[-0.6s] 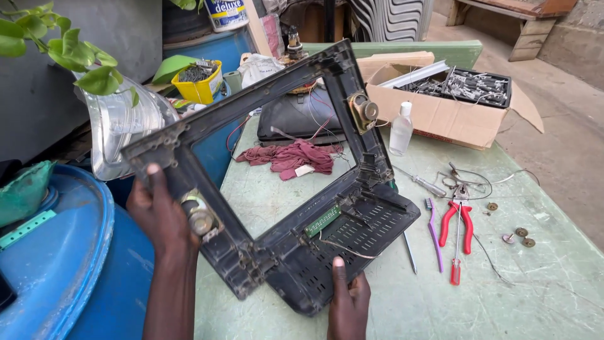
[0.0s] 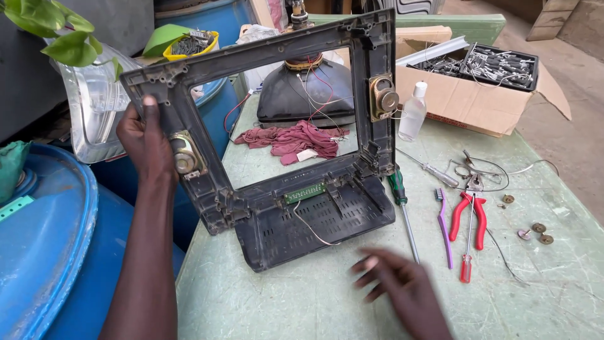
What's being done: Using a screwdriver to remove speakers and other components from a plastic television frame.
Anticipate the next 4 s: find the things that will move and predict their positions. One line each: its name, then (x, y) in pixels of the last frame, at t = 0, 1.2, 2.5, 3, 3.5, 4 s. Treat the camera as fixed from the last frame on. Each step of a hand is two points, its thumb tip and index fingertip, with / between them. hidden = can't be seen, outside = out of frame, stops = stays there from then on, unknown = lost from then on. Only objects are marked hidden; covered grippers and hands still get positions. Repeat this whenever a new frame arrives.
small circuit board with black wire: (472, 162) (472, 162) (472, 162) (472, 162) (478, 161) (490, 141)
left hand: (148, 96)/(160, 96) (314, 174)/(312, 151) (308, 197)/(311, 172) (314, 198)/(315, 181) stops
right hand: (371, 263)/(355, 253) (363, 225)/(349, 207) (377, 218)/(371, 186) (499, 156)/(494, 152) (489, 157)/(490, 156) (497, 141)/(494, 141)

